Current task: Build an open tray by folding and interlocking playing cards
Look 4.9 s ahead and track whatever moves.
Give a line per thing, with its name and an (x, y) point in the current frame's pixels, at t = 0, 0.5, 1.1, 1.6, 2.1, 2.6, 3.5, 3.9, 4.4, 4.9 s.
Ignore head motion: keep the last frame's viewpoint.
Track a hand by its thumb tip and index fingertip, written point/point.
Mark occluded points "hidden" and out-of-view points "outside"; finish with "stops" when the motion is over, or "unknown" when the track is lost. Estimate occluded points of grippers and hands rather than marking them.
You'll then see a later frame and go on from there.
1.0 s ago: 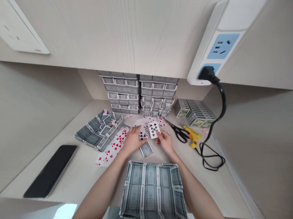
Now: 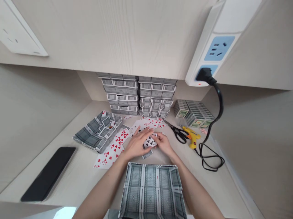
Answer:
black-suit playing card: (149, 141) (148, 137) (150, 137) (149, 136) (149, 136) (151, 135) (149, 138) stops
left hand: (152, 148)/(155, 132) (145, 134)/(144, 135) (146, 135)/(145, 137) (145, 133)/(143, 136) (146, 134)/(143, 136) (145, 134)/(146, 136) (148, 141)/(145, 140) (148, 139)/(143, 141) (145, 134)/(143, 140) (148, 136)/(145, 142)

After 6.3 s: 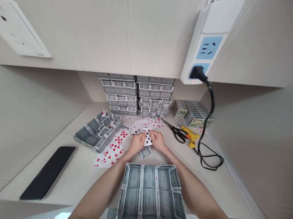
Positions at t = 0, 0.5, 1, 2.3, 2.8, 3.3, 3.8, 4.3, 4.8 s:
black-suit playing card: (147, 137) (147, 134) (147, 134) (147, 137) (147, 139) (147, 141) stops
left hand: (146, 133)/(145, 144) (145, 131)/(145, 132) (144, 131)/(145, 129) (143, 133)/(145, 132) (143, 134)/(145, 134) (142, 134)/(145, 135) (147, 135)/(145, 134) (147, 134)/(145, 140) (147, 134)/(145, 140)
right hand: (150, 131)/(151, 139) (149, 131)/(149, 136) (150, 131)/(147, 130) (151, 133)/(149, 132) (151, 134)/(150, 135) (151, 131)/(149, 137) (149, 134)/(150, 140) (149, 135)/(149, 138) (148, 136)/(149, 137)

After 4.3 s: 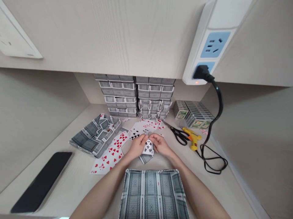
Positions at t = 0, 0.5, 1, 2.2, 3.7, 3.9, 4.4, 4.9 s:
eight of clubs playing card: hidden hidden hidden hidden (148, 133) (149, 134) (149, 138) (148, 139)
black-suit playing card: (148, 147) (148, 147) (148, 148) (149, 145) (147, 136) (148, 137) (148, 135) (147, 135)
left hand: (148, 138)/(146, 143) (147, 137)/(145, 144) (148, 138)/(146, 145) (148, 136)/(146, 143) (145, 135)/(144, 135) (146, 136)/(145, 135) (144, 133)/(145, 131) (145, 134)/(145, 127)
right hand: (150, 138)/(150, 141) (149, 139)/(149, 141) (149, 142)/(149, 143) (151, 137)/(152, 142) (153, 134)/(151, 136) (153, 135)/(151, 131) (153, 135)/(154, 135) (152, 137)/(151, 131)

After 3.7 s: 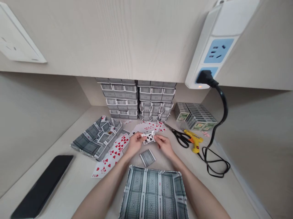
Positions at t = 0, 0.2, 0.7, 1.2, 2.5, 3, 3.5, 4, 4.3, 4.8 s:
eight of clubs playing card: (149, 135) (150, 136) (151, 140) (150, 142) (149, 144) stops
left hand: (147, 137)/(145, 137) (148, 138)/(147, 138) (146, 136)/(147, 133) (147, 136)/(146, 130) (144, 138)/(146, 136) (145, 137)/(145, 140) (144, 136)/(147, 136) (145, 137)/(148, 136) stops

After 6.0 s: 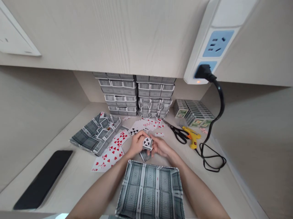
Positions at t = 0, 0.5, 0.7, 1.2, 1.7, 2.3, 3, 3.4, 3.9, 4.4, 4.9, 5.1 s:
eight of clubs playing card: (147, 145) (149, 143) (150, 145) (148, 144) (146, 145) (148, 147) (147, 141) (147, 141) (147, 139) stops
left hand: (144, 137)/(147, 138) (145, 134)/(147, 138) (149, 136)/(145, 142) (148, 136)/(144, 142) (147, 135)/(141, 142) (148, 137)/(142, 144) (146, 136)/(141, 143) (146, 136)/(142, 143) (146, 136)/(143, 141) (145, 136)/(146, 132) (143, 136)/(147, 133) (145, 138)/(149, 133)
right hand: (151, 135)/(146, 141) (151, 135)/(150, 141) (151, 136)/(149, 140) (151, 137)/(152, 143) (148, 138)/(150, 145) (149, 140)/(150, 145) (146, 143)/(147, 143) (148, 142)/(148, 143) (148, 140)/(148, 141) (152, 138)/(151, 138) (151, 140)/(148, 137) (150, 141)/(148, 138)

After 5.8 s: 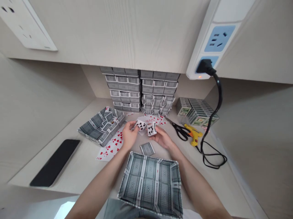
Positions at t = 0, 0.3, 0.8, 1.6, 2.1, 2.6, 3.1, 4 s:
black-suit playing card: (140, 125) (143, 132) (147, 132) (145, 131) (146, 132) (146, 133) (146, 134) (147, 131)
left hand: (137, 127)/(136, 123) (147, 134)/(145, 130) (149, 138)/(151, 136) (148, 137)/(148, 137) (149, 138)/(148, 139) (148, 139)/(148, 139) (149, 140)/(151, 139) (151, 137)/(149, 129)
right hand: (155, 129)/(150, 126) (155, 130)/(152, 125) (156, 129)/(155, 124) (153, 130)/(150, 127) (153, 131)/(150, 128) (152, 133)/(150, 128) (151, 135)/(150, 129) (150, 140)/(151, 127)

